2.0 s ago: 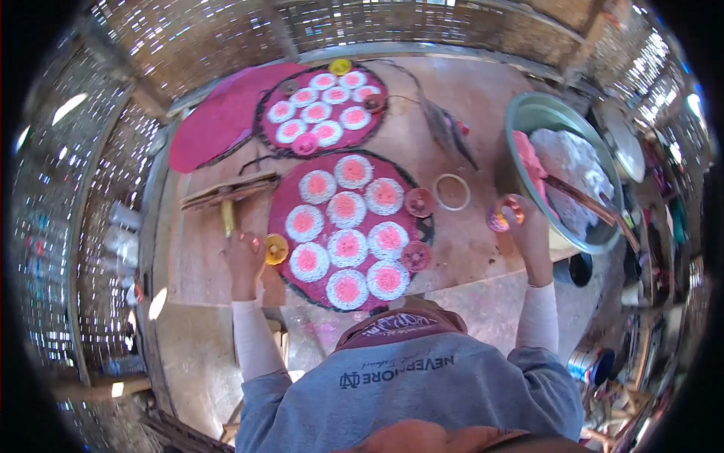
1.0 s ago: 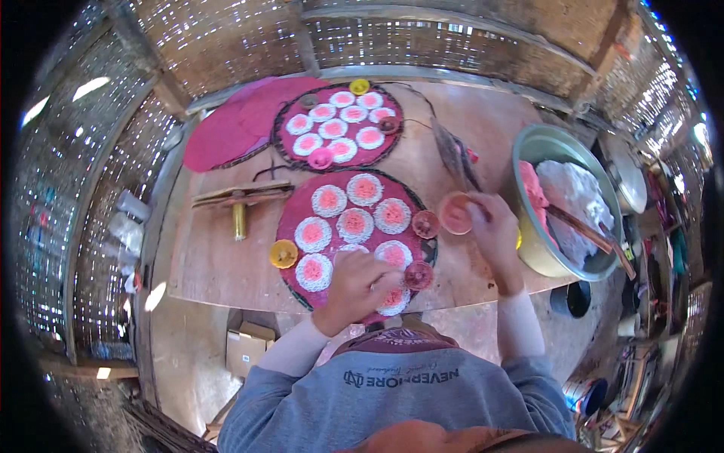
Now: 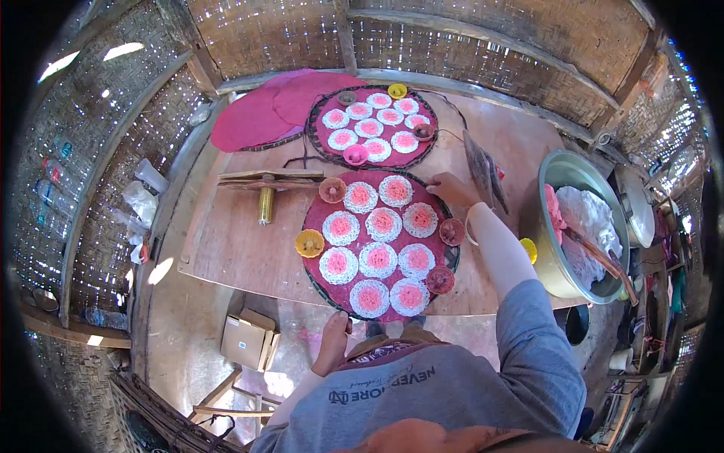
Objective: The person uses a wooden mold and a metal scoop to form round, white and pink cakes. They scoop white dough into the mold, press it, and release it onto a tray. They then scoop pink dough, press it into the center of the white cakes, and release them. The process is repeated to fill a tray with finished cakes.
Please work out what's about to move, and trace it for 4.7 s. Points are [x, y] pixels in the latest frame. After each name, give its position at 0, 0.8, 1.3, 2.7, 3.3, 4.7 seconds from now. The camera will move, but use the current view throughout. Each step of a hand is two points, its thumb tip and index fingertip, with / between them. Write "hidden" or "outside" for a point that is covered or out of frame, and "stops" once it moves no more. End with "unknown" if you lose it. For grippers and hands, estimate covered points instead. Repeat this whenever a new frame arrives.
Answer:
small orange plastic cup: [333, 190] [371, 75] [376, 84] stops
woven tray of white and pink cakes: [380, 243] [378, 147] [374, 129] stops
dark lattice bamboo tray: [271, 136] hidden hidden [261, 137] [240, 138] [107, 161]
red-pink mesh liner: [258, 120] [258, 120] [258, 120] [258, 120] [238, 128] [98, 166]
left hand: [343, 314]/[348, 325] [294, 171]/[299, 181] [313, 136]/[311, 143] [226, 252]/[224, 250] [218, 146]/[224, 145] [84, 221]/[88, 212]
right hand: [428, 190]/[428, 187] [464, 131]/[464, 131] [435, 120]/[440, 121] [279, 151]/[278, 145] [246, 162]/[248, 154] [296, 102]/[298, 105]

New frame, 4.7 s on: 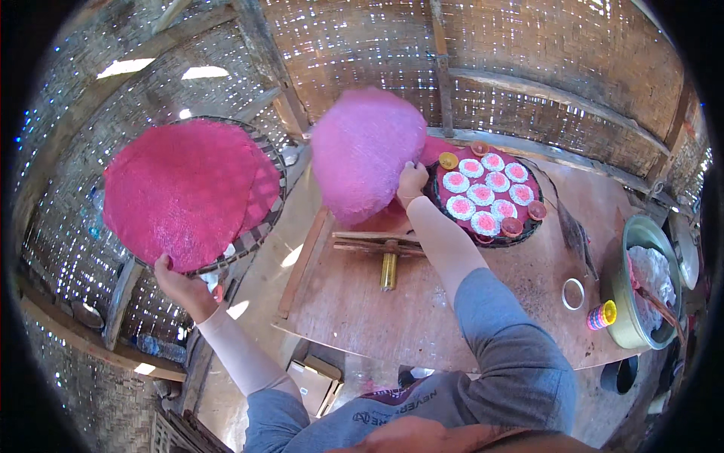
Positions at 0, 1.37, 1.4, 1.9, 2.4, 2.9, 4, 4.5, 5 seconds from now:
wooden dough press with brass cylinder: [388, 247] [388, 247] [388, 247] [388, 247] [388, 247] [388, 247] [335, 274] [323, 306] [355, 307]
dark lattice bamboo tray: [204, 196] [505, 347] [504, 348] [496, 350] [482, 346] [500, 333] stops
purple mesh liner: [365, 155] [350, 228] stops
red-pink mesh liner: [181, 195] [613, 255] [622, 247] [437, 190] [376, 191] [396, 192] stops
magenta mesh liner: [258, 190] [486, 339] [487, 341] [492, 346] [471, 347] [489, 334] [482, 326] [490, 328] [489, 328]
white plastic ring: [572, 293] [572, 293] [572, 293] [572, 293] [572, 293] hidden [564, 302] [561, 310] [490, 357]
left hand: [162, 256]/[167, 245] [425, 394]/[428, 371] [427, 395]/[430, 372] [447, 389]/[434, 371] [431, 376]/[418, 355] [383, 333]/[366, 320] [339, 280]/[319, 274] [329, 306]/[309, 297] [348, 309]/[331, 298]
right hand: [407, 162]/[407, 164] [645, 219]/[646, 220] [644, 207]/[646, 205] [427, 83]/[412, 82] [410, 176]/[407, 167] [553, 290]/[556, 279] [548, 306]/[555, 299] [551, 311]/[560, 310] [494, 380]/[493, 371]

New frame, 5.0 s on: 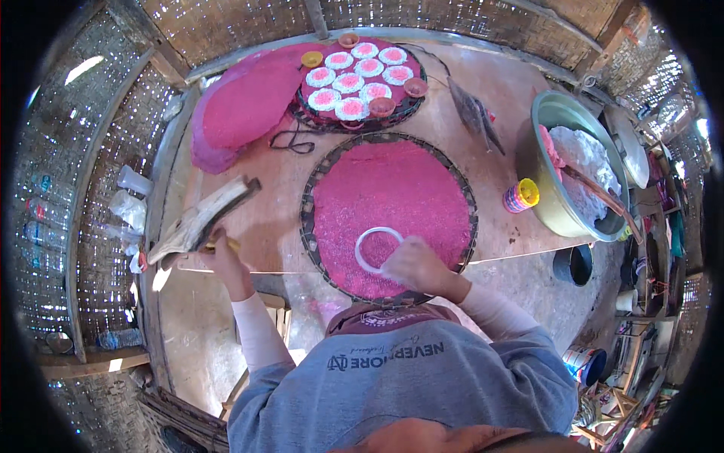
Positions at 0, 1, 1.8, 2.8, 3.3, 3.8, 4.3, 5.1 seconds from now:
wooden dough press with brass cylinder: [204, 222] [288, 227] [423, 213] [317, 219] [160, 270] [172, 240] [495, 204] [490, 164]
dark flat dough spatula: [628, 219] [628, 219] [628, 219] [628, 219] [628, 219] [628, 219] [625, 199] [629, 194]
left hand: [220, 228]/[206, 223] [308, 227]/[290, 210] [385, 194]/[382, 177] [311, 191]/[279, 160] [151, 275]/[141, 281] [163, 249]/[141, 250] [354, 189]/[316, 185] [381, 151]/[359, 137]
right hand: [394, 276]/[390, 266] [405, 245]/[393, 219] [409, 94]/[416, 82] [445, 88]/[416, 93] [415, 95]/[397, 94] [399, 87]/[389, 86] [612, 188]/[611, 190] [612, 200]/[607, 194]

